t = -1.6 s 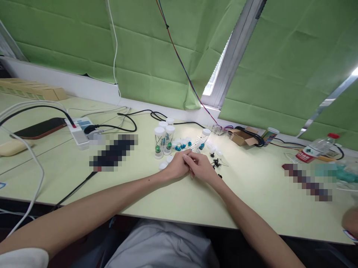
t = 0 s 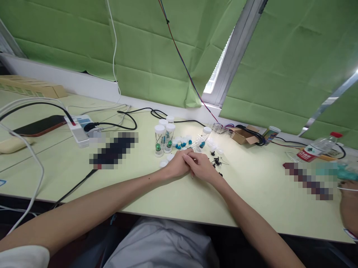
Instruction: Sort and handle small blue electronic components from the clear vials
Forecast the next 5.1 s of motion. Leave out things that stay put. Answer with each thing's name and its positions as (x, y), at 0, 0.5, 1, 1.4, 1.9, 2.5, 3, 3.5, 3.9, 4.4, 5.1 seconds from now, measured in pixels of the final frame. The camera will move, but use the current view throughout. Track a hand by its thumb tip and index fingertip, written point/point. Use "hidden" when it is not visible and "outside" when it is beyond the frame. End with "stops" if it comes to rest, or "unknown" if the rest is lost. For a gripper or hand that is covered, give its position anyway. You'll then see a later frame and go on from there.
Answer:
left hand: (192, 165)/(194, 163) (191, 165)/(194, 163) (189, 164)/(194, 166) (191, 162)/(193, 163) (192, 160)/(197, 159) (190, 160)/(194, 157) (186, 156)/(193, 152) (189, 157)/(195, 155) (191, 156)/(196, 155) (193, 158)/(195, 155) (190, 160)/(196, 153)
right hand: (184, 155)/(191, 167) (184, 155)/(192, 168) (188, 150)/(188, 166) (189, 149)/(187, 160) (189, 150)/(189, 156) (189, 154)/(188, 160) (188, 153)/(188, 160) (188, 152)/(187, 158) (190, 150)/(190, 154) (189, 150)/(189, 155) (188, 153)/(185, 153)

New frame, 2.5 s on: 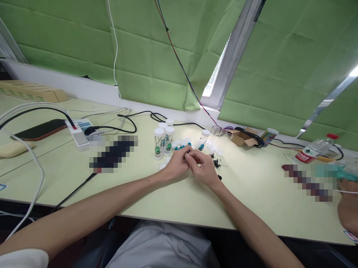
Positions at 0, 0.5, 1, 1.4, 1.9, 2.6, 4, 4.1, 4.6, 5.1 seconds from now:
right hand: (188, 157)/(187, 163) (187, 156)/(187, 162) (188, 155)/(187, 161) (189, 153)/(189, 157) (188, 153)/(188, 157) (188, 155)/(185, 156) (186, 156)/(187, 158) stops

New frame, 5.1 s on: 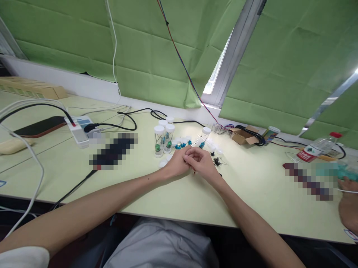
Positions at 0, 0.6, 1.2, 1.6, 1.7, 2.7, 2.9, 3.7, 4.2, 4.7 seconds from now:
right hand: (184, 156)/(186, 158) (185, 155)/(187, 158) (187, 152)/(191, 159) (188, 151)/(190, 158) (189, 150)/(191, 158) (190, 149)/(188, 155) (190, 149)/(187, 155) (187, 152)/(186, 155) (186, 153)/(187, 156) (185, 154)/(187, 157)

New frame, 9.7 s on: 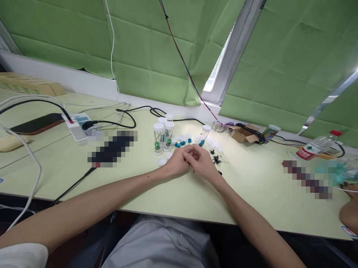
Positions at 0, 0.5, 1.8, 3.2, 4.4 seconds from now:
left hand: (190, 163)/(196, 159) (190, 159)/(195, 157) (190, 156)/(194, 155) (189, 158)/(192, 158) (189, 161)/(197, 159)
right hand: (185, 154)/(187, 157) (186, 151)/(190, 156) (189, 147)/(189, 153) (188, 149)/(184, 156) (186, 151)/(186, 158)

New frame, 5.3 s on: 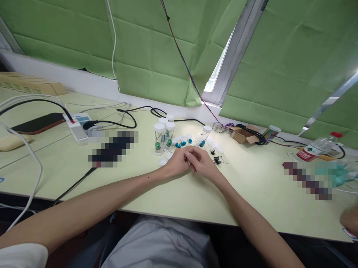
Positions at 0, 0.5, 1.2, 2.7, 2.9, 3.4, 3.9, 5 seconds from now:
left hand: (189, 163)/(198, 160) (189, 163)/(197, 161) (189, 163)/(196, 160) (189, 161)/(195, 159) (189, 161)/(195, 159) (188, 161)/(194, 159) (190, 159)/(193, 158) (189, 157)/(192, 156)
right hand: (186, 152)/(188, 160) (185, 154)/(188, 160) (185, 155)/(188, 160) (186, 154)/(187, 159) (186, 154)/(187, 159) (187, 152)/(188, 161) (188, 149)/(186, 157) (187, 151)/(186, 153)

